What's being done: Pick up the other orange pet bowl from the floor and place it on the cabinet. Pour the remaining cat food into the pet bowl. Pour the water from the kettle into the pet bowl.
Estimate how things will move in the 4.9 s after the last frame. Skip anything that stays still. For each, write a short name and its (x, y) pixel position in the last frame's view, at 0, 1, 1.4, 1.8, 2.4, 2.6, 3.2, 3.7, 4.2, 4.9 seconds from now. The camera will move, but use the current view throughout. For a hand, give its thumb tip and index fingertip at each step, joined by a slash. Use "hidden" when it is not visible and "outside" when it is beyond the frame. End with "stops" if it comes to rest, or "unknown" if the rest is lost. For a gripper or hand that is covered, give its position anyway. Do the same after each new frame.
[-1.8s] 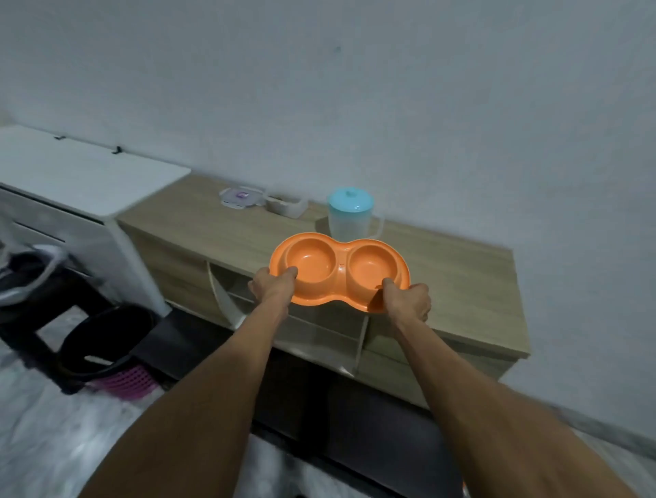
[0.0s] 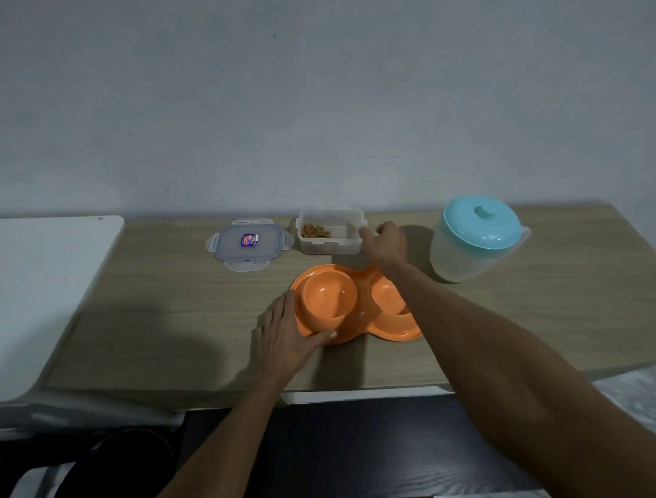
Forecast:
clear plastic food container: (331, 231) (364, 253) (352, 267) (344, 272) (333, 278) (332, 281) (354, 246) (346, 234) stops
left hand: (339, 332)/(293, 287) (336, 337)/(297, 289) (334, 337)/(296, 290) (334, 336)/(298, 290) (334, 337)/(296, 289) (334, 337)/(295, 288) (335, 336)/(298, 292) (333, 335)/(297, 289) (334, 336)/(297, 289) (412, 322)/(370, 270)
right hand: (363, 227)/(376, 234) (387, 261)/(401, 266) (369, 294)/(384, 290) (360, 302)/(374, 297) (357, 310)/(364, 303) (358, 313)/(361, 302) (370, 262)/(384, 253) (377, 236)/(379, 237) (375, 236)/(381, 243) (526, 187)/(510, 194)

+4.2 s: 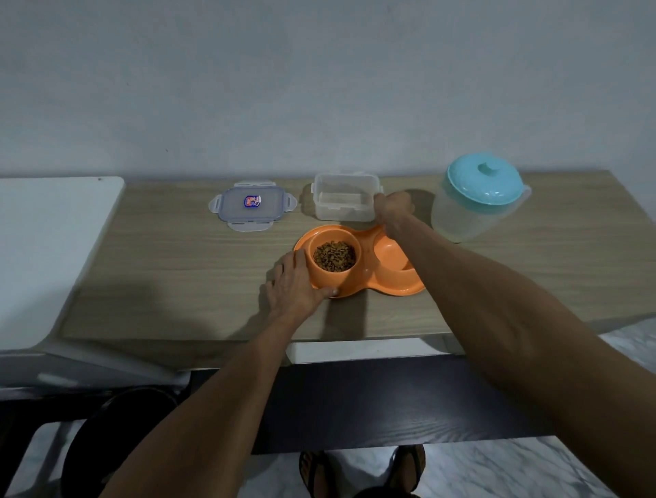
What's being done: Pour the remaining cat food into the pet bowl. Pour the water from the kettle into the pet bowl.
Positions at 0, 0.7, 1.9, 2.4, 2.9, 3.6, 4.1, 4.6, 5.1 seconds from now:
water pitcher with blue lid: (476, 197) (476, 198) (461, 209) (459, 212) (460, 211) (462, 211) stops
left hand: (337, 291)/(302, 247) (413, 276)/(373, 228) (410, 275)/(367, 236) stops
right hand: (378, 195)/(383, 204) (530, 142)/(513, 151) (486, 163)/(503, 181) (473, 161)/(487, 181) (472, 156)/(486, 179) (473, 154)/(493, 174) (474, 152)/(495, 172) (472, 150)/(490, 172) (471, 147)/(489, 170)

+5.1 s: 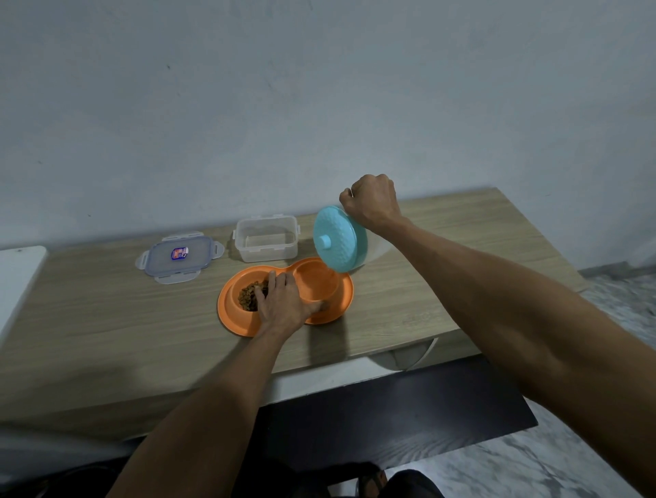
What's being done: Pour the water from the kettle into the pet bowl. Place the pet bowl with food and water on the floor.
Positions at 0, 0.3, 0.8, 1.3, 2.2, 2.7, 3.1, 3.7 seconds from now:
orange double pet bowl: (285, 296) (285, 296) (285, 296) (284, 298) (289, 293) (293, 297) (328, 311) (560, 344)
water pitcher with blue lid: (353, 238) (352, 239) (358, 231) (358, 220) (356, 225) stops
left hand: (326, 302)/(289, 271) (327, 302)/(290, 271) (327, 304)/(289, 272) (327, 304)/(289, 271) (281, 275)/(240, 263) (241, 301)/(221, 303) (282, 314)/(261, 316) (533, 343)/(497, 338)
right hand: (352, 188)/(365, 206) (352, 190)/(365, 206) (383, 199)/(390, 209) (382, 206)/(389, 211) (374, 239)/(384, 257) (331, 288)/(353, 291) (375, 304)/(394, 310) outside

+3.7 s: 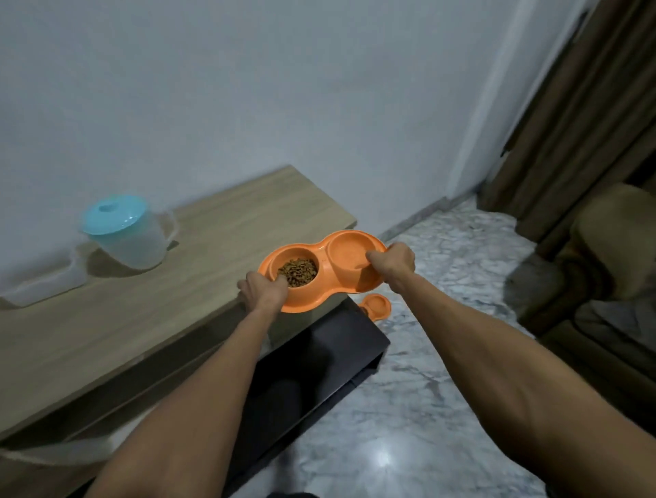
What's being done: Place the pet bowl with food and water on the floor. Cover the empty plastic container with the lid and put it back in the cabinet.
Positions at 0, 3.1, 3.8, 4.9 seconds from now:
orange double pet bowl: (323, 270) (408, 292) stops
left hand: (281, 276)/(264, 284) (405, 273)/(400, 279) (393, 223)/(385, 235) (116, 307)/(90, 331)
right hand: (368, 255)/(378, 262) (424, 253)/(428, 254) (408, 203)/(407, 206) (150, 271)/(152, 268)

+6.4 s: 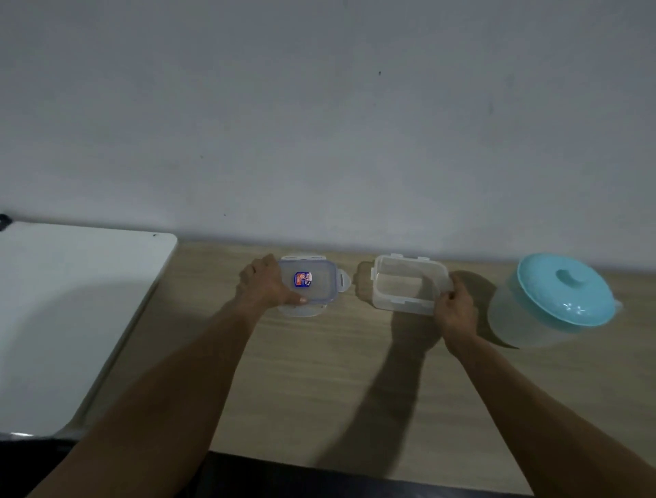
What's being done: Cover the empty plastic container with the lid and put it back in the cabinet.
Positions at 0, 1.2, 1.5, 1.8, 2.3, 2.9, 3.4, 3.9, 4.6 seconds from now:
clear plastic food container: (410, 284) (411, 290) (408, 290) (403, 288) (402, 289) (401, 291) (405, 289) (406, 287) (418, 321)
blue-rimmed container lid with label: (304, 281) (405, 270) (403, 273) (400, 274) (398, 275) (397, 277) (404, 276) (406, 274) (417, 299)
left hand: (308, 304)/(273, 270) (383, 253)/(379, 252) (384, 256)/(374, 252) (380, 263)/(360, 253) (390, 278)/(377, 271) (387, 279)/(372, 271) (386, 280)/(354, 260) (384, 278)/(366, 275) (384, 307)/(381, 327)
right hand: (446, 291)/(448, 278) (462, 273)/(458, 285) (458, 273)/(454, 288) (449, 277)/(449, 285) (397, 316)/(398, 247) (399, 313)/(391, 249) (421, 285)/(439, 281) (421, 281)/(427, 283) (439, 322)/(445, 319)

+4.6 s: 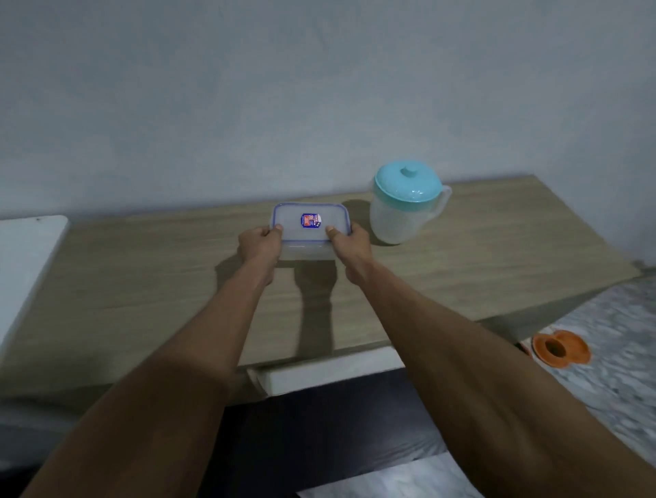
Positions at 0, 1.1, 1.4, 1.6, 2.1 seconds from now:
clear plastic food container: (311, 233) (312, 404) (306, 366) (301, 348) (296, 329)
blue-rimmed container lid with label: (311, 221) (311, 394) (305, 359) (301, 341) (295, 323)
left hand: (279, 226)/(277, 241) (279, 416)/(282, 410) (285, 384)/(282, 373) (285, 366)/(269, 354) (284, 362)/(278, 353)
right hand: (325, 228)/(334, 229) (334, 399)/(337, 386) (322, 360)/(330, 349) (321, 346)/(325, 335) (312, 331)/(319, 320)

